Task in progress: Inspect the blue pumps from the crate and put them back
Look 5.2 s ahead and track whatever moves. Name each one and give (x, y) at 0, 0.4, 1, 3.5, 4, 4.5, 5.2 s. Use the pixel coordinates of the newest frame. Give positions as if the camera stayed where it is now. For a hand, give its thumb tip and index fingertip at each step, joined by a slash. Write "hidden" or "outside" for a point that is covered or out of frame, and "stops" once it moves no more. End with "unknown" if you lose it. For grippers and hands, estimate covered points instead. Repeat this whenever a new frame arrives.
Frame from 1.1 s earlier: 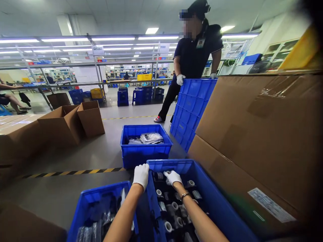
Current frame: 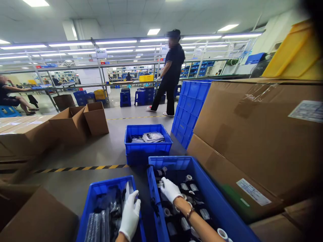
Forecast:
blue pump with white head: (164, 186) (170, 172) (137, 190) outside outside outside (167, 184)
left hand: (138, 200)/(138, 192) (146, 184)/(145, 175) (120, 168)/(137, 171) outside outside outside/(147, 228) (141, 241)/outside
right hand: (159, 180)/(162, 179) (179, 176)/(177, 170) (158, 202)/(158, 180) unknown

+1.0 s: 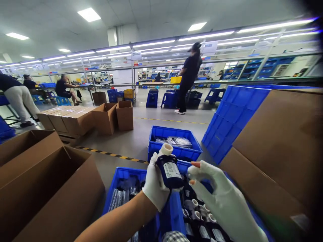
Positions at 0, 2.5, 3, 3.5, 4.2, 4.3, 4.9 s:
blue pump with white head: (170, 169) (202, 226) (202, 225) (202, 224) (198, 172) (205, 165) (197, 176)
left hand: (158, 151)/(172, 157) (184, 210)/(193, 207) (177, 198)/(184, 200) (188, 234)/(181, 188) (173, 197)/(193, 220) (177, 203)/(184, 209) (176, 182)/(175, 174)

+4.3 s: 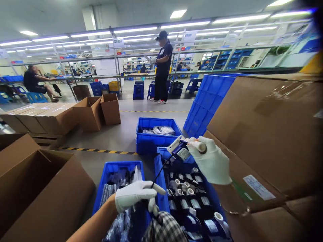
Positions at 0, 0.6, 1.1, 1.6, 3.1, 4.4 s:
blue pump with white head: (182, 150) (178, 160) (185, 156) (182, 158) hidden hidden
blue pump with white head: hidden hidden (173, 170) (173, 170) (184, 151) (112, 191)
left hand: (157, 189)/(165, 192) (160, 168)/(159, 160) (169, 150)/(169, 150) (163, 145)/(165, 141) (150, 182)/(149, 163) (97, 176)/(110, 168)
right hand: (188, 145)/(195, 142) (183, 156)/(186, 157) (190, 155)/(193, 156) (184, 157)/(187, 160) (193, 141)/(193, 143) (121, 183)/(122, 172)

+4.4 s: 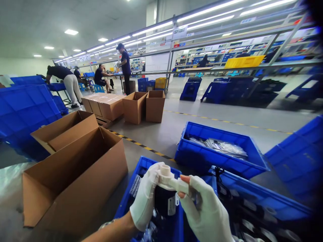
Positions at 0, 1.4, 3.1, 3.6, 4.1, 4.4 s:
blue pump with white head: (167, 192) (170, 189) (153, 197) (162, 196) (189, 206) (253, 188)
left hand: (155, 169)/(165, 166) (151, 167)/(168, 171) (159, 183)/(181, 197) (160, 175)/(176, 190) (174, 185)/(196, 218) (200, 190)/(202, 187)
right hand: (181, 190)/(183, 178) (166, 211)/(177, 171) (192, 212)/(184, 190) unknown

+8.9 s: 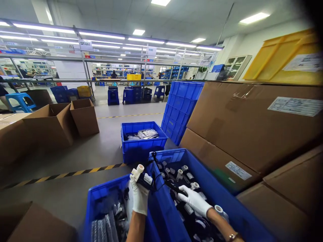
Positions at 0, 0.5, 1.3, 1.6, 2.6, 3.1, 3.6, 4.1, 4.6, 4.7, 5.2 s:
blue pump with white head: (144, 178) (145, 188) (155, 193) (154, 190) (152, 188) (148, 195) (151, 198) (153, 200) (159, 205) stops
left hand: (132, 175)/(135, 168) (133, 177)/(147, 181) (138, 167)/(156, 166) (137, 166)/(150, 164) (143, 166)/(155, 166) unknown
right hand: (179, 192)/(177, 193) (161, 202)/(167, 202) (151, 209)/(164, 173) (150, 207)/(161, 171) (167, 195)/(163, 174) (166, 200)/(161, 180) (166, 202)/(162, 182) (166, 201)/(162, 181) (163, 196)/(165, 183) (163, 190)/(164, 182) (170, 189)/(164, 184)

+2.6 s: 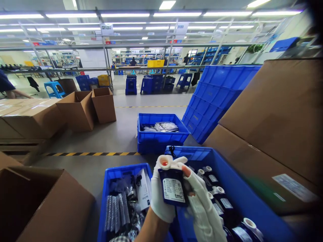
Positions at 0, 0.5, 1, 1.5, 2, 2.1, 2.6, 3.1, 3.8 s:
blue pump with white head: (172, 183) (168, 189) (171, 193) (173, 196) (181, 203) (181, 202) (181, 203) (181, 186) (217, 161)
right hand: (190, 194)/(187, 171) (189, 199)/(185, 177) (190, 201)/(187, 180) (190, 201)/(187, 179) (188, 195)/(190, 182) (187, 189)/(189, 180) (196, 189)/(189, 182) (211, 194)/(194, 175) (247, 153)/(230, 153)

